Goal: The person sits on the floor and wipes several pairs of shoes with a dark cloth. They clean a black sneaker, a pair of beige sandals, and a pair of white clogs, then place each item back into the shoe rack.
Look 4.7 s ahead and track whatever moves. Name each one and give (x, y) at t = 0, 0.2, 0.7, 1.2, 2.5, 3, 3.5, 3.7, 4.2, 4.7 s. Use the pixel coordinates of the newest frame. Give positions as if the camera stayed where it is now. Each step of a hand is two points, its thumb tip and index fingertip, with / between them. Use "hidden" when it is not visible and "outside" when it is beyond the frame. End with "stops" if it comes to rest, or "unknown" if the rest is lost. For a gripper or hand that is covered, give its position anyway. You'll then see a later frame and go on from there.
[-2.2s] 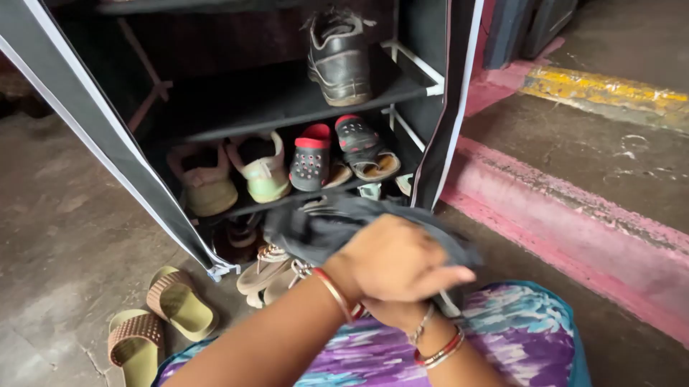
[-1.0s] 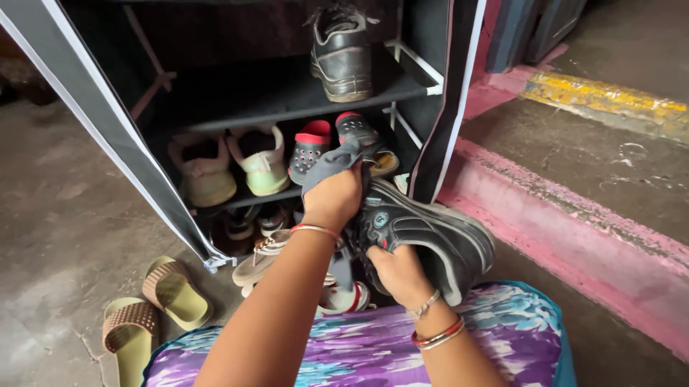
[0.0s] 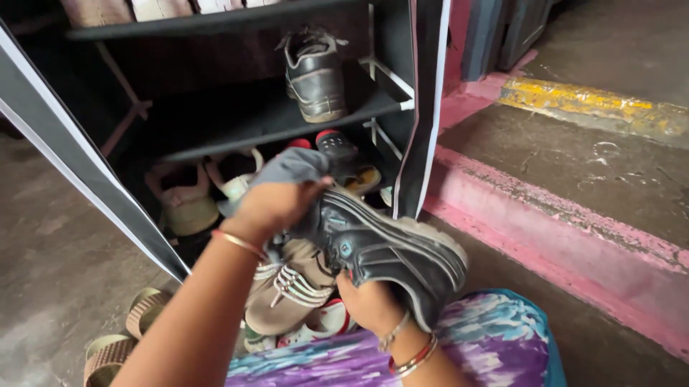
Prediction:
dark grey cloth: (289, 177) (341, 218) (335, 191) (263, 214) (296, 219) (299, 181) (330, 142) (353, 190) (345, 281) (357, 198)
black sneaker: (382, 249) (429, 268) (399, 247) (380, 235) (359, 208) (355, 259) (364, 257) (379, 261) (385, 210) (386, 182)
left hand: (333, 186)/(322, 180) (432, 263)/(416, 250) (377, 218)/(361, 214) (274, 199)/(276, 193) (318, 206)/(310, 194) (340, 190)/(329, 164) (374, 149)/(362, 155) (380, 203)/(374, 202) (360, 302)/(361, 274) (377, 210)/(385, 185)
right hand: (341, 272)/(342, 257) (343, 277)/(337, 256) (352, 264)/(349, 249) (358, 263)/(356, 250) (349, 258)/(344, 220) (361, 264)/(344, 247) (371, 261)/(357, 255) (402, 232)/(382, 219) (426, 218)/(393, 201) (372, 248)/(366, 220)

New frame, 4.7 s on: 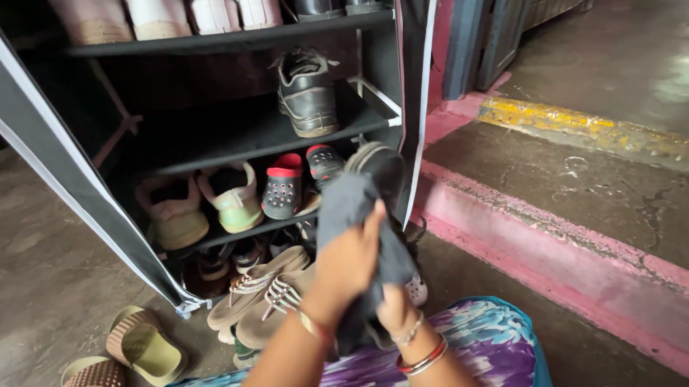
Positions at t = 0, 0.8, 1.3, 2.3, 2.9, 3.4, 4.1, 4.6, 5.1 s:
dark grey cloth: (355, 220) (346, 240) (386, 221) (397, 200) (367, 292) (347, 233) (355, 258) (310, 182) (312, 224)
black sneaker: (382, 204) (364, 212) (410, 204) (423, 178) (413, 219) (393, 207) (393, 212) (372, 268) (362, 236)
left hand: (375, 232)/(382, 207) (362, 260)/(370, 241) (412, 220)/(407, 217) (424, 199)/(416, 179) (403, 301)/(399, 283) (375, 237)/(367, 212) (376, 259)/(368, 233) (329, 167)/(326, 146) (330, 216)/(322, 190)
right hand: (369, 269)/(362, 241) (379, 294)/(352, 248) (453, 246)/(411, 216) (440, 251)/(424, 216) (458, 238)/(429, 215) (425, 254)/(397, 236) (421, 245)/(393, 223) (358, 299)/(348, 287) (365, 286)/(347, 266)

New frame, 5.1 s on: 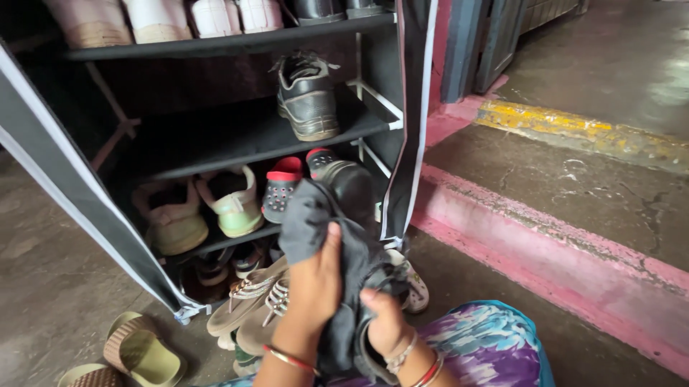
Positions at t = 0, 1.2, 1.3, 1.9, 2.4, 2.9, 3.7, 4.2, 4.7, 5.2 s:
dark grey cloth: (318, 231) (349, 258) (321, 240) (351, 229) (346, 248) (357, 240) (353, 286) (366, 240) (347, 280) (309, 273)
black sneaker: (366, 242) (392, 230) (368, 215) (380, 239) (388, 254) (408, 235) (415, 226) (417, 224) (398, 227) (320, 260)
left hand: (335, 223)/(327, 197) (389, 243)/(355, 220) (369, 225)/(341, 210) (385, 241)/(384, 219) (376, 249)/(370, 236) (394, 258)/(387, 233) (379, 295)/(377, 279) (409, 264)/(400, 233) (369, 293)/(367, 270) unknown
right hand: (370, 293)/(351, 273) (428, 232)/(396, 224) (403, 233)/(367, 225) (390, 245)/(374, 232) (406, 234)/(376, 236) (429, 213)/(386, 210) (474, 212)/(451, 198) (447, 213)/(417, 202) (449, 212)/(422, 201) (358, 285)/(340, 227)

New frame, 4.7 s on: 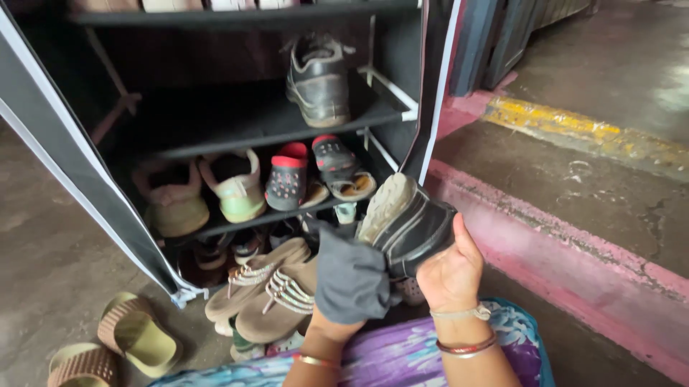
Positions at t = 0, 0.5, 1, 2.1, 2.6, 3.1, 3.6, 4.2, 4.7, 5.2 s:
dark grey cloth: (351, 279) (314, 271) (267, 260) (290, 152) (320, 108) (307, 111) (343, 97) (347, 101) (278, 183) (153, 257)
black sneaker: (407, 228) (323, 264) (340, 229) (392, 124) (405, 84) (382, 50) (388, 52) (388, 52) (349, 109) (349, 109)
black sneaker: (318, 82) (318, 82) (318, 82) (318, 82) (328, 62) (333, 68) (351, 46) (341, 51) (290, 120) (290, 120)
beige strappy sandal: (280, 301) (280, 301) (280, 301) (280, 301) (280, 301) (280, 301) (280, 301) (280, 301) (280, 301) (267, 277)
right hand: (460, 215)/(432, 202) (374, 287)/(354, 226) (413, 262)/(416, 245) (399, 170)/(441, 151) (400, 137)/(436, 116) (374, 94)/(400, 71) (383, 90)/(407, 65) (381, 94)/(404, 65) (352, 196)/(361, 172) (310, 283)/(311, 266)

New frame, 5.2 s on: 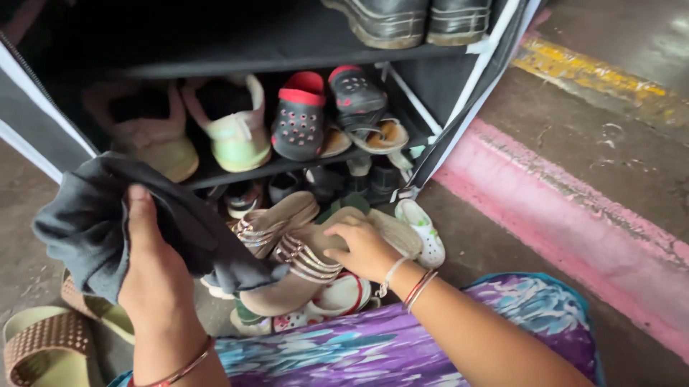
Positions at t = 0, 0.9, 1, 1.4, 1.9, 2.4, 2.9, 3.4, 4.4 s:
dark grey cloth: (135, 228) (186, 228) (189, 228) (224, 226) (333, 236) (264, 235) (278, 227) (281, 218) (300, 205)
beige strappy sandal: (304, 263) (310, 287) (317, 286) (364, 222) (354, 191) (338, 206) (314, 217) (315, 195) (384, 180)
left hand: (143, 190)/(124, 179) (177, 198)/(183, 191) (182, 197)/(190, 190) (260, 193)/(240, 166) (367, 227)/(344, 199) (259, 202)/(278, 186) (292, 201)/(304, 214) (300, 195)/(308, 205) (364, 239)/(345, 197)
right hand: (328, 251)/(329, 230) (345, 259)/(353, 232) (351, 257)/(357, 243) (405, 215)/(419, 186) (397, 213)/(409, 191) (381, 230)/(391, 208) (381, 203)/(352, 196) (389, 184)/(343, 177) (422, 190)/(360, 167)

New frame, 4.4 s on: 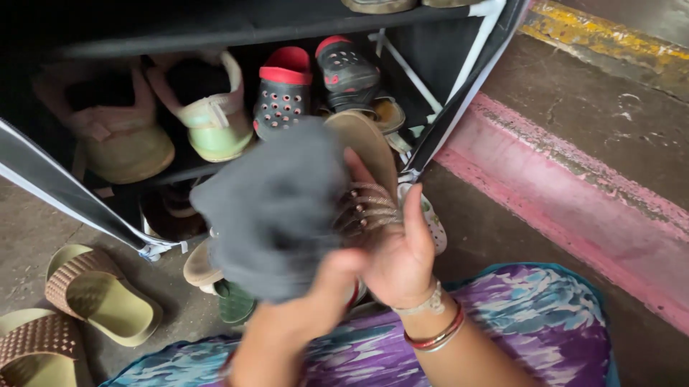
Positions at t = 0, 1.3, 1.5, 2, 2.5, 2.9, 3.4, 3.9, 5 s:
dark grey cloth: (274, 210) (349, 222) (342, 242) (303, 227) (296, 228) (366, 254) (371, 270) (315, 238) (308, 246)
beige strappy sandal: (366, 188) (388, 191) (407, 190) (360, 217) (360, 226) (412, 185) (406, 187) (364, 202) (367, 217)
left hand: (353, 248)/(329, 196) (387, 249)/(375, 196) (381, 264)/(369, 219) (352, 242)/(324, 188) (346, 237)/(314, 192) (410, 292)/(396, 240) (419, 306)/(399, 247) (363, 268)/(330, 207) (367, 252)/(346, 234)
right hand: (422, 184)/(348, 158) (472, 170)/(381, 143) (504, 160)/(407, 127) (412, 191)/(324, 181) (391, 205)/(313, 212) (527, 156)/(412, 136) (521, 162)/(412, 135) (398, 230)/(341, 186) (328, 262)/(324, 234)

